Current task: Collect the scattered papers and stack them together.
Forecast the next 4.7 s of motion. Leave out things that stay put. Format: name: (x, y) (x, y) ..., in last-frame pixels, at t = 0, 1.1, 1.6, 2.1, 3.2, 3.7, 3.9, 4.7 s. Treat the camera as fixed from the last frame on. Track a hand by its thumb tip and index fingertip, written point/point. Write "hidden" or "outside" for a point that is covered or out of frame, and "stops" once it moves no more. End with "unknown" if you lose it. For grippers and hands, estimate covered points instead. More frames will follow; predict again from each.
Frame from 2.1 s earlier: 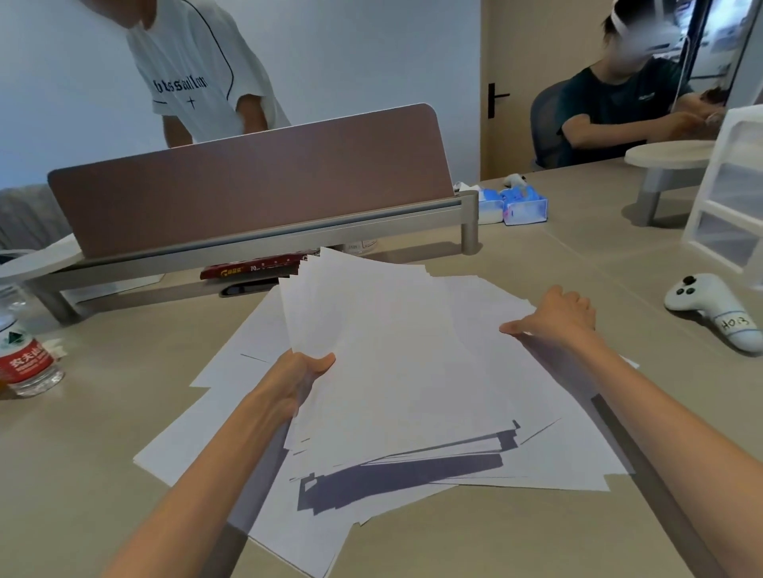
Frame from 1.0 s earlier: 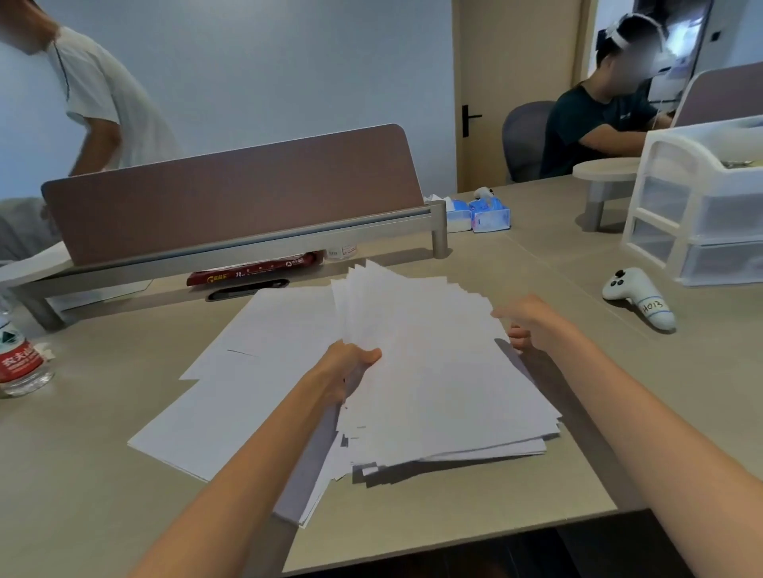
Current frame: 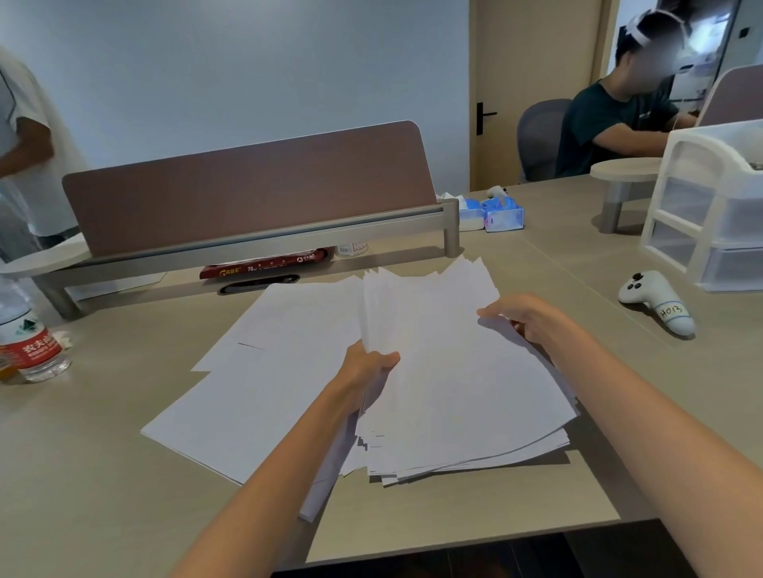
stack of white papers: (455, 372) (462, 361) (488, 331) (500, 281) (398, 265) (367, 365) (365, 367) (372, 363)
left hand: (397, 359)/(388, 346) (357, 359)/(363, 345) (354, 355)/(360, 338) (357, 338)/(351, 332) (333, 239)/(340, 237) (318, 355)/(322, 352) (307, 358)/(310, 352) (238, 348)/(201, 358)
right hand: (481, 308)/(494, 308) (499, 336)/(491, 322) (533, 326)/(530, 307) (559, 278)/(555, 260) (457, 236)/(453, 214) (387, 324)/(393, 315) (395, 339)/(393, 325) (386, 336)/(386, 318)

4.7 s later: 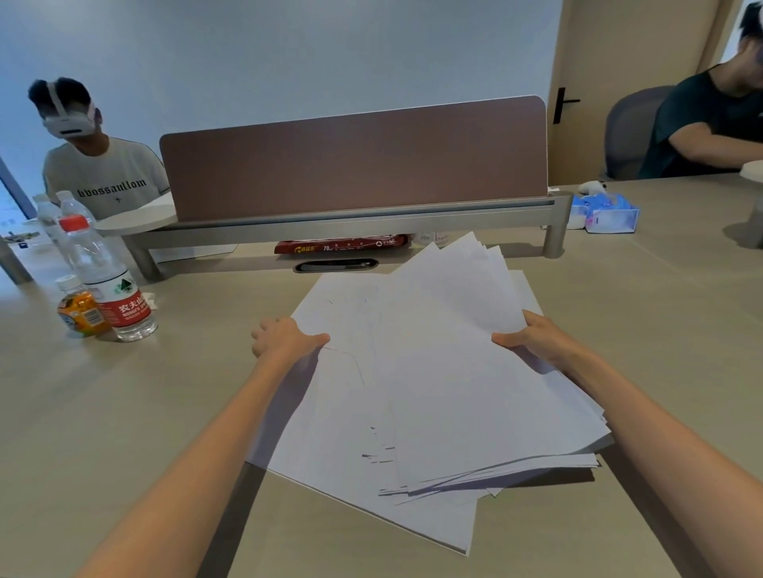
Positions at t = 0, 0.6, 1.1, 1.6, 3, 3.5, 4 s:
stack of white papers: (471, 369) (467, 370) (464, 364) (462, 361) (483, 357) (430, 370) (381, 388)
loose white paper sheets: (346, 435) (324, 428) (325, 451) (324, 452) (308, 425) (258, 436) hidden
left hand: (327, 334)/(287, 339) (325, 346)/(307, 352) (324, 392)/(279, 387) (324, 400)/(278, 379) (270, 350)/(272, 351) (274, 393)/(283, 371) (315, 387)/(319, 378)
right hand: (493, 342)/(489, 320) (493, 343)/(488, 320) (493, 343)/(490, 321) (492, 343)/(490, 320) (531, 344)/(524, 317) (464, 337)/(456, 316) (411, 338)/(406, 323)

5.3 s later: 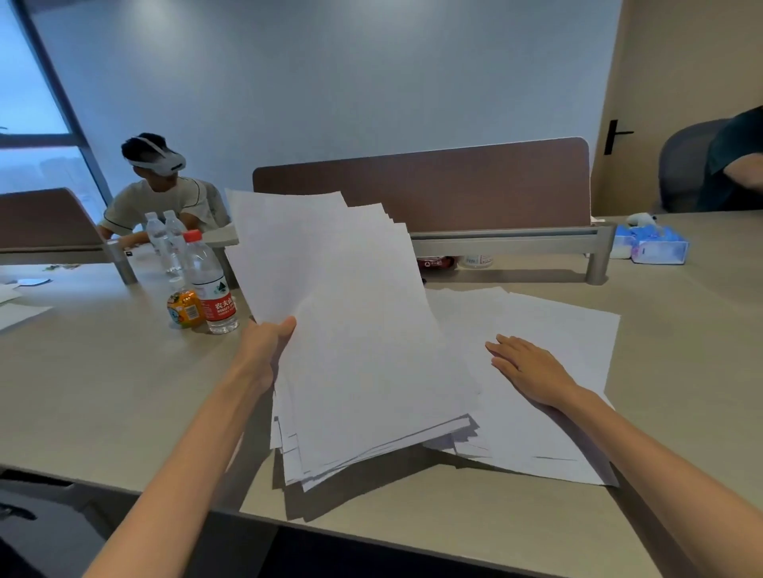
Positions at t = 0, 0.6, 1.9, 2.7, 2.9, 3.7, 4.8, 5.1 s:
stack of white papers: (348, 331) (434, 350) (500, 374) (499, 362) (499, 365) (499, 356) (574, 350) (558, 361)
loose white paper sheets: (397, 324) (397, 324) (397, 324) (397, 324) (397, 324) (397, 324) (415, 328) (419, 336)
left hand: (296, 323)/(289, 308) (382, 321)/(392, 317) (457, 357)/(450, 351) (457, 350)/(459, 348) (455, 347)/(455, 345) (459, 345)/(457, 348) (447, 353)/(446, 338) (445, 369)/(446, 341)
right hand: (496, 359)/(489, 342) (525, 290)/(487, 310) (575, 317)/(593, 322) (610, 361)/(637, 362) (578, 345)/(588, 367) (599, 354)/(599, 364) (620, 349)/(611, 324) (603, 351)/(590, 330)

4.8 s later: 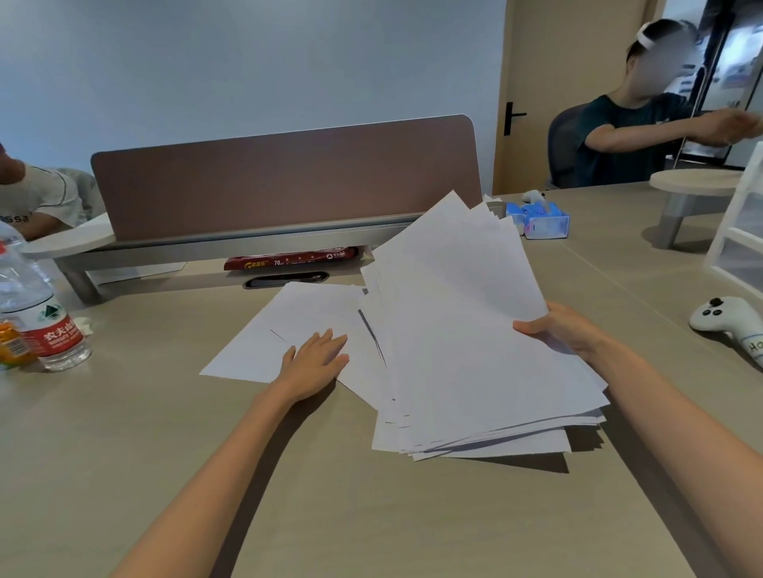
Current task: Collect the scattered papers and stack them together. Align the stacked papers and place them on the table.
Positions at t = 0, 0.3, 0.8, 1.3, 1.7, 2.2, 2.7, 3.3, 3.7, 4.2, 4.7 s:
stack of white papers: (471, 334) (456, 348) (413, 359) (383, 365) (381, 372) (386, 375) (389, 384) (401, 394) (395, 371) (385, 276) (383, 218)
loose white paper sheets: (298, 334) (299, 345) (288, 353) (285, 379) hidden hidden hidden hidden hidden hidden hidden
left hand: (344, 353)/(345, 335) (340, 373)/(342, 340) (276, 341)/(270, 341) (279, 351)/(273, 344) (309, 368)/(297, 369) (303, 351)/(280, 363) (301, 344)/(296, 355) (347, 349)/(344, 359) (342, 352)/(346, 330) (316, 276)/(314, 257) (334, 268)/(327, 247)
right hand: (512, 328)/(503, 303) (496, 333)/(485, 311) (451, 345)/(439, 324) (431, 356)/(427, 335) (432, 369)/(425, 342) (435, 369)/(430, 346) (437, 370)/(431, 352) (462, 353)/(475, 355) (437, 356)/(457, 342) (440, 279)/(440, 277) (447, 257)/(447, 245)

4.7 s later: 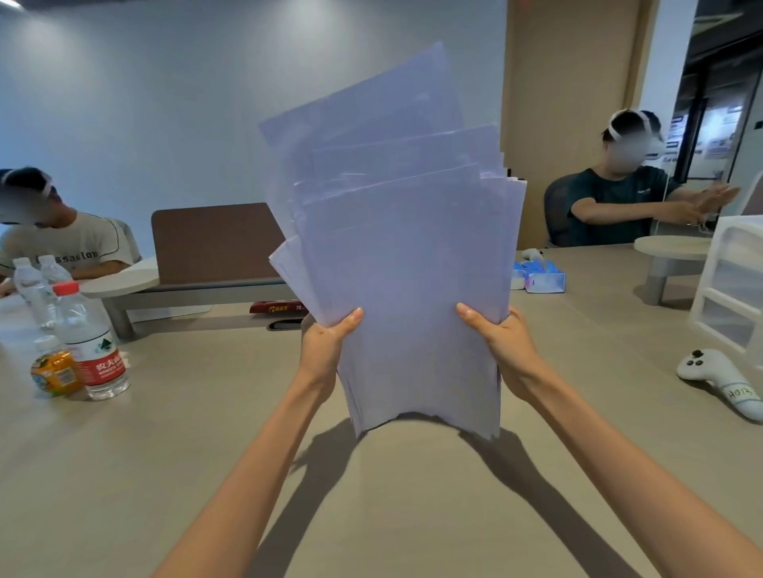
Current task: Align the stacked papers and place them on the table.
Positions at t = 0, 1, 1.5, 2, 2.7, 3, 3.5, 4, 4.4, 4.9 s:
stack of white papers: (405, 274) (416, 276) (420, 276) (421, 272) (416, 250) (412, 285) (413, 286) stops
left hand: (364, 313)/(358, 296) (360, 270)/(369, 248) (375, 238)/(382, 226) (363, 244)/(369, 234) (385, 233)/(390, 232) (381, 276)/(381, 269) (377, 283)/(379, 277) (377, 284)/(381, 276) (378, 286)/(382, 282) (377, 291)/(377, 279)
right hand: (458, 307)/(456, 297) (475, 264)/(473, 237) (469, 261)/(469, 235) (483, 263)/(473, 249) (465, 249)/(465, 248) (463, 284)/(486, 275) (505, 294)/(498, 292) (506, 211)/(517, 187) (443, 169)/(441, 89) (411, 135)/(420, 116)

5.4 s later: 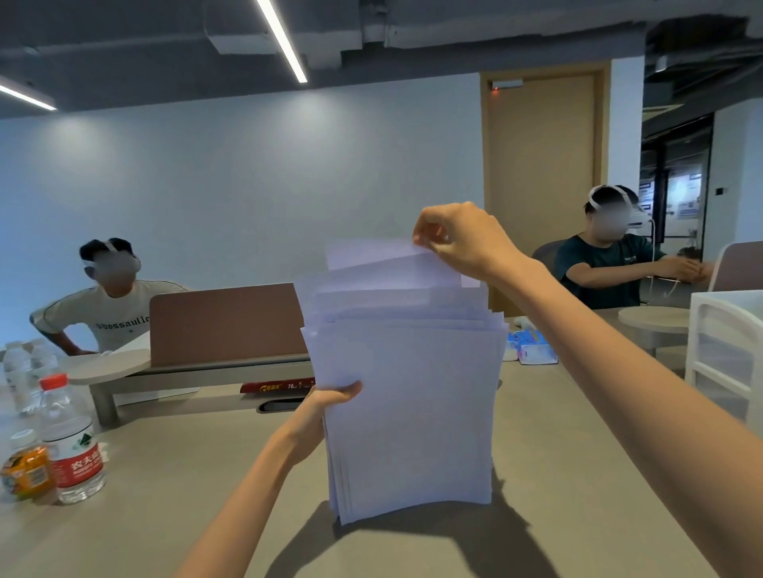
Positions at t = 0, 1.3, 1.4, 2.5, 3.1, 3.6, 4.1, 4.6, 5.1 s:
stack of white papers: (405, 387) (411, 381) (414, 381) (413, 364) (412, 374) (412, 372) (412, 373) (406, 376) (364, 342)
left hand: (363, 390)/(364, 374) (362, 388)/(362, 371) (363, 387)/(362, 371) (369, 361)/(376, 356) (361, 348)/(366, 335) (362, 352)/(369, 346) (381, 377)/(380, 372) (368, 386)/(365, 386) (341, 366)/(348, 366)
right hand: (421, 240)/(417, 242) (466, 276)/(459, 266) (478, 271)/(473, 264) (445, 348)/(445, 337) (449, 385)/(445, 370) (451, 386)/(450, 372) (447, 397)/(450, 390) (445, 421)/(449, 415) (458, 419)/(456, 392)

